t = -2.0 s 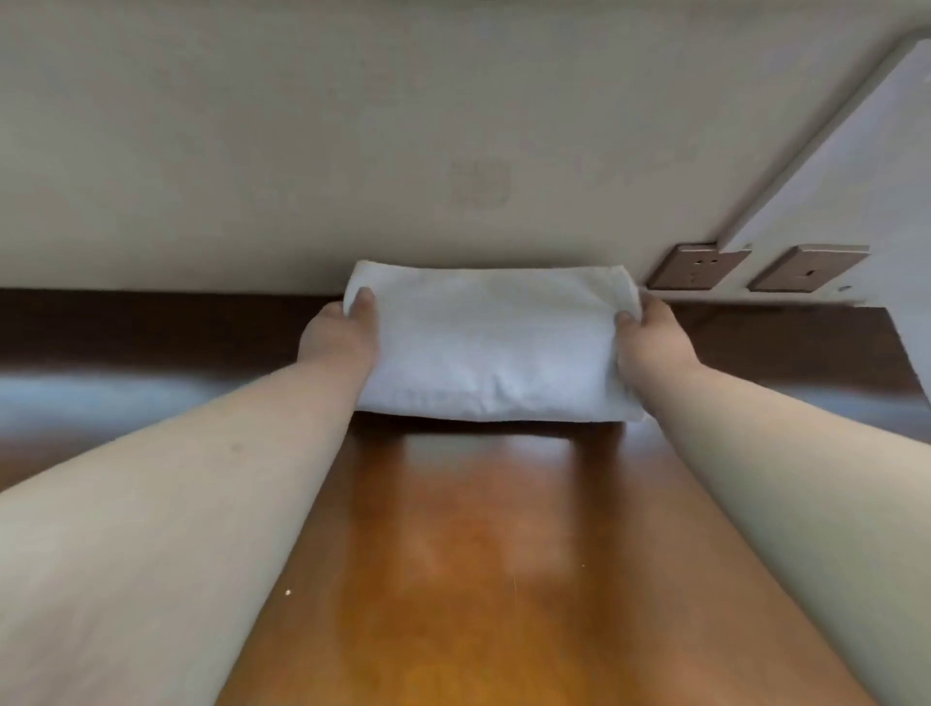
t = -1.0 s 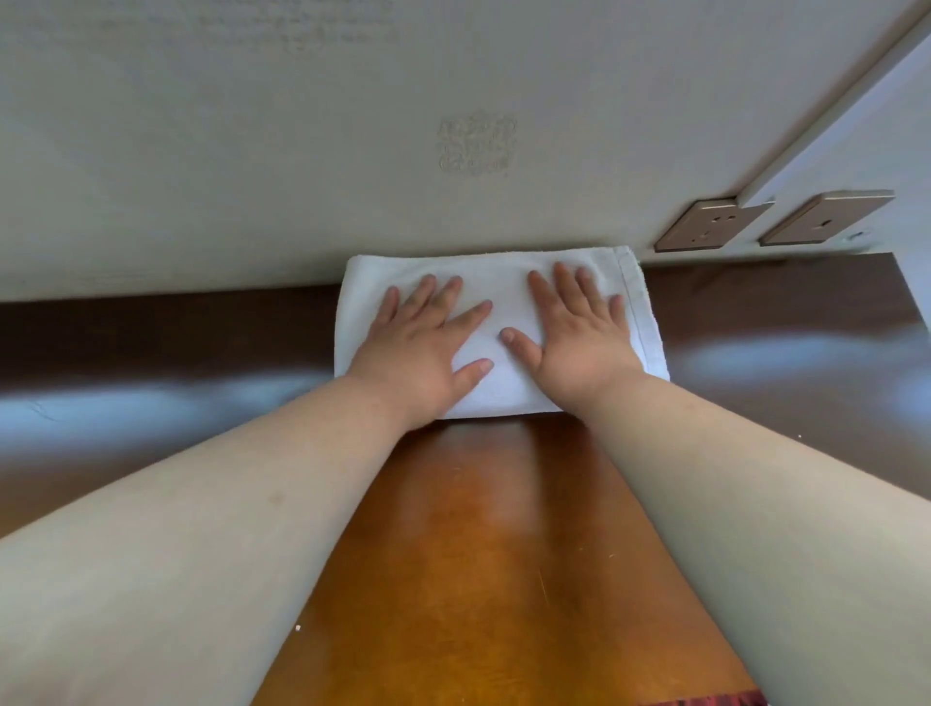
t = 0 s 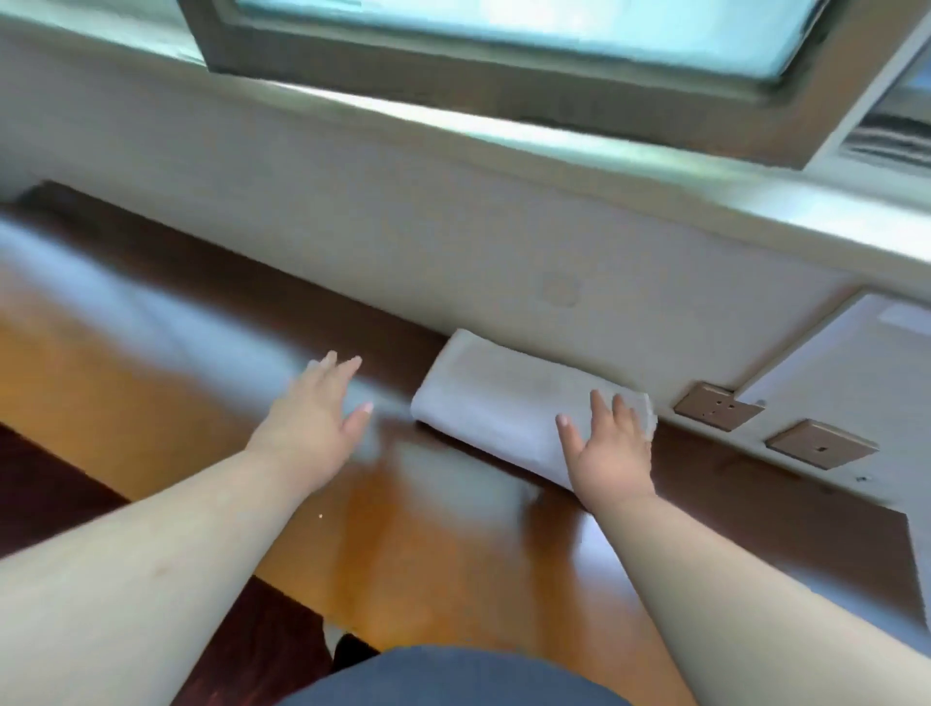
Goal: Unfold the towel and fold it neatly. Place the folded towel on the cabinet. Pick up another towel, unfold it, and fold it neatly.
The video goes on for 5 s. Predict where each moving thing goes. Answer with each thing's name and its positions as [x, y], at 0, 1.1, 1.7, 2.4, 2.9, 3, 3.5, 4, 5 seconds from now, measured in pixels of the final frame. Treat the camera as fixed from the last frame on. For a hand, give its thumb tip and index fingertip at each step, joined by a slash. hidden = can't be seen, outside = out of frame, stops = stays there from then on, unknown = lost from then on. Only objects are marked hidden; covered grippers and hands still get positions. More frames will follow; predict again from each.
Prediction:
left hand: [366, 402]/[354, 355] outside outside outside outside outside outside outside outside
right hand: [564, 414]/[596, 391] outside outside outside outside outside outside outside outside

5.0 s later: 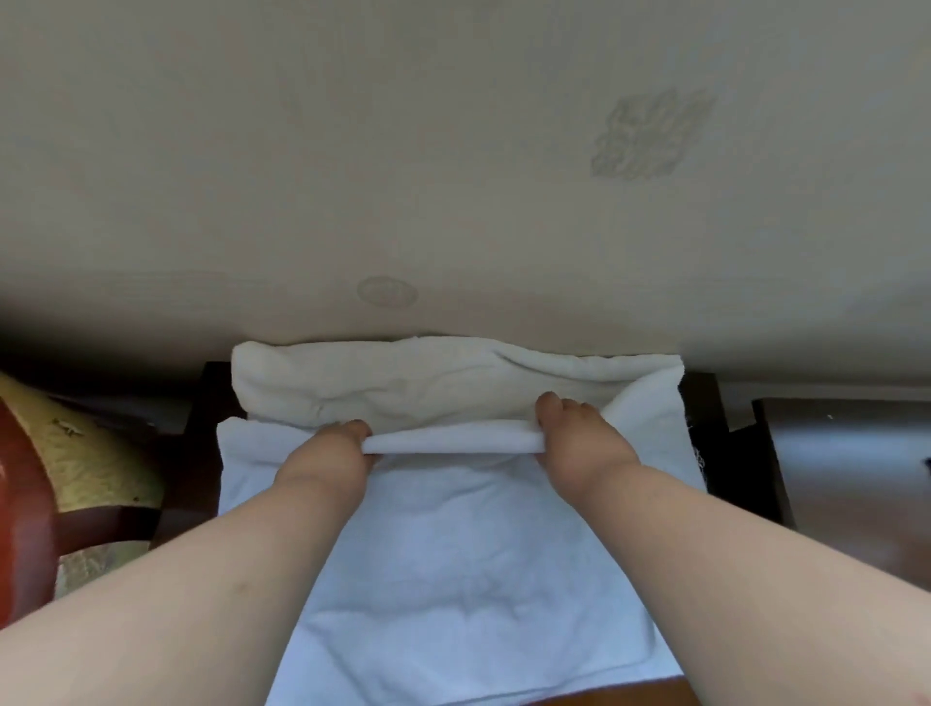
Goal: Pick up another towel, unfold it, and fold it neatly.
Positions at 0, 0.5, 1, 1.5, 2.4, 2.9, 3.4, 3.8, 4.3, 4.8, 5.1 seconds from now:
white towel: [458, 553] [459, 663] hidden hidden hidden hidden hidden hidden outside outside outside
left hand: [371, 445]/[361, 455] outside/[437, 693] unknown
right hand: [552, 441]/[546, 420] [682, 669]/outside unknown

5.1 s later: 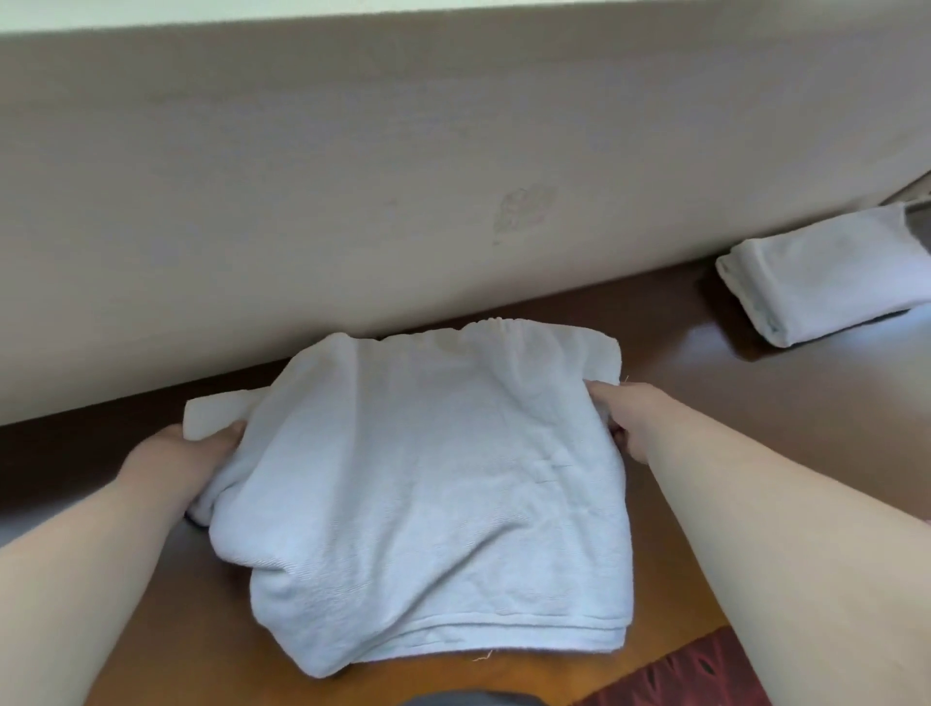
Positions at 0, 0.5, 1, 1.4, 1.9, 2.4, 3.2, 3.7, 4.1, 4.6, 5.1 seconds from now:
white towel: [429, 488] [433, 482] [518, 476] [558, 473] [563, 466] [543, 424] [543, 440] [560, 456] [579, 480] [509, 481] [392, 511]
left hand: [248, 419]/[206, 441] [360, 337]/[342, 285] [595, 342]/[592, 335] [618, 337]/[619, 340] [626, 320]/[630, 297] [647, 439]/[640, 385] [641, 573]/[620, 544] [651, 608]/[645, 582] [547, 604]/[537, 536] [230, 475]/[158, 467] [206, 424]/[206, 424]
right hand: [569, 385]/[584, 397] [583, 362]/[589, 348] [607, 406]/[591, 385] [642, 485]/[620, 466] [678, 524]/[666, 510] [724, 480]/[731, 490] [759, 481]/[752, 495] [792, 520]/[808, 511] [665, 499]/[655, 491] [280, 552]/[278, 518] [236, 415]/[225, 389]

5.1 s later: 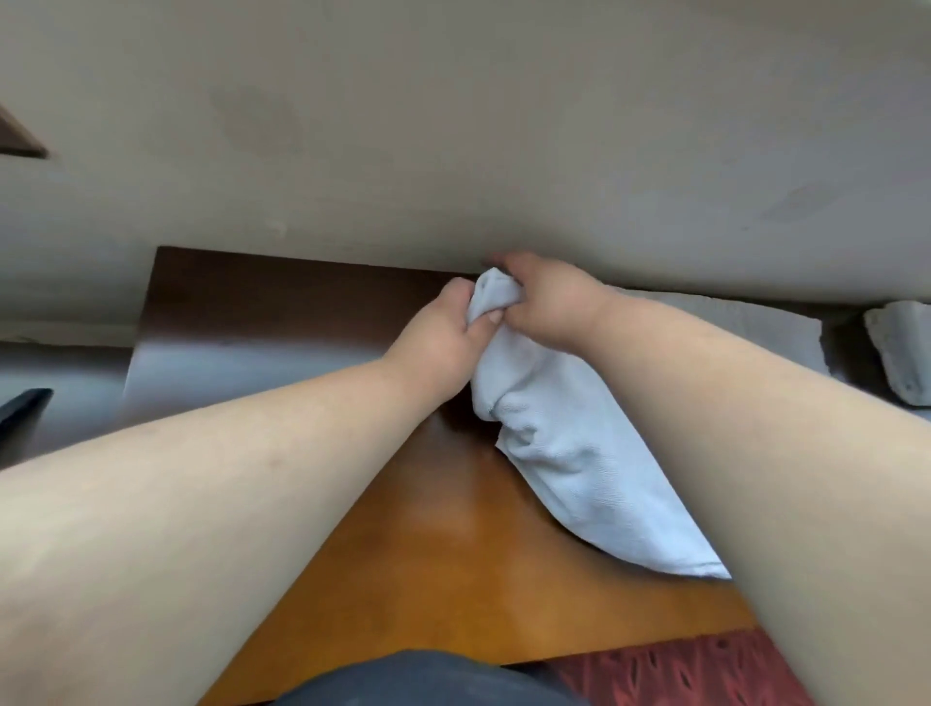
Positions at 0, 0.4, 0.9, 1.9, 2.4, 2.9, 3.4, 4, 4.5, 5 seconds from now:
white towel: [611, 429] [609, 438] [644, 420] [619, 433] [570, 427] [571, 419] [609, 414] [635, 451] [623, 421] [580, 420]
left hand: [499, 305]/[486, 307] [535, 406]/[529, 382] [455, 474]/[435, 496] [438, 300]/[416, 295] [426, 359]/[389, 342] [483, 545]/[469, 457] [748, 452]/[729, 424] [804, 341]/[797, 319] [809, 310]/[804, 305] [762, 235]/[751, 254]
right hand: [506, 307]/[489, 284] [533, 246]/[529, 249] [464, 360]/[481, 348] [425, 606]/[415, 554] [547, 529]/[543, 476] [773, 521]/[801, 487] [848, 498]/[842, 515] [864, 498]/[866, 529] [861, 509]/[865, 501] [839, 525]/[875, 519]

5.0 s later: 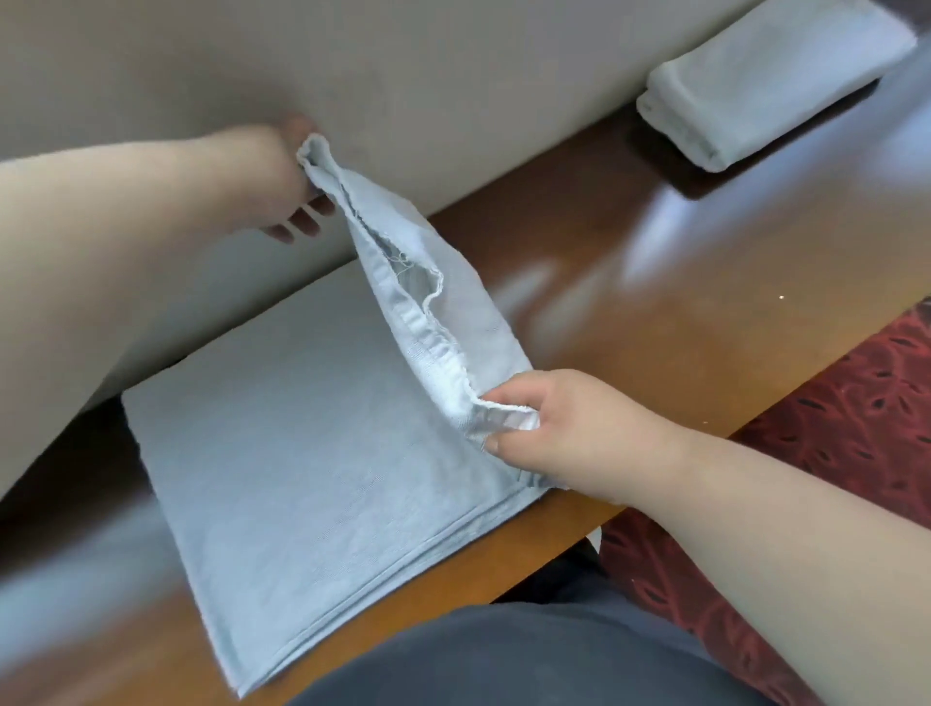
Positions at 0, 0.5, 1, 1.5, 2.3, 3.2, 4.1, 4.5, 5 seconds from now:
white towel: [356, 422] [311, 438] [326, 452] [306, 462] [324, 464] [383, 484] [378, 473] [374, 467] [355, 443]
left hand: [318, 171]/[329, 194] [122, 313]/[110, 317] [123, 404]/[94, 389] [246, 475]/[241, 419] [238, 439]/[219, 391] [308, 420]/[272, 376] [210, 433]/[173, 388] [203, 446]/[177, 412] [202, 470]/[189, 456]
right hand: [486, 435]/[471, 426] [225, 614]/[168, 597] [199, 674]/[163, 696] [253, 606]/[241, 538] [389, 532]/[362, 472] [351, 387]/[355, 330] [381, 321]/[406, 278] [402, 332]/[418, 294] [407, 344]/[421, 332]

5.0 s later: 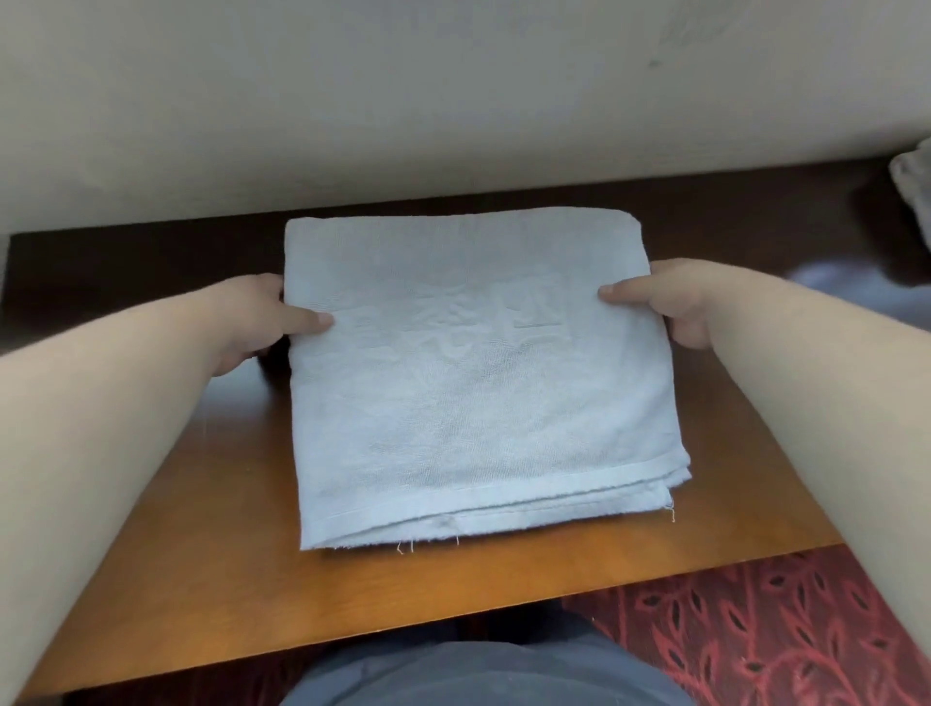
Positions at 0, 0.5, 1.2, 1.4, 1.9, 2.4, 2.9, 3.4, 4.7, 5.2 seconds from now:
white towel: [480, 371] [484, 358] [501, 459] [502, 471] [503, 463] [503, 455] [485, 377] [482, 367] [481, 363] [498, 387]
left hand: [333, 325]/[313, 306] [292, 298]/[299, 266] [275, 486]/[291, 468] [293, 521]/[310, 507] [357, 433]/[317, 454] [333, 456]/[349, 447] [316, 290]/[351, 297] [437, 356]/[436, 300] [273, 544]/[339, 470] [293, 440]/[266, 397]
right hand: [595, 296]/[600, 291] [649, 296]/[626, 257] [687, 450]/[670, 438] [684, 462]/[662, 457] [646, 407]/[689, 394] [675, 410]/[660, 438] [650, 257]/[609, 274] [543, 319]/[549, 265] [677, 471]/[632, 426] [713, 393]/[734, 353]

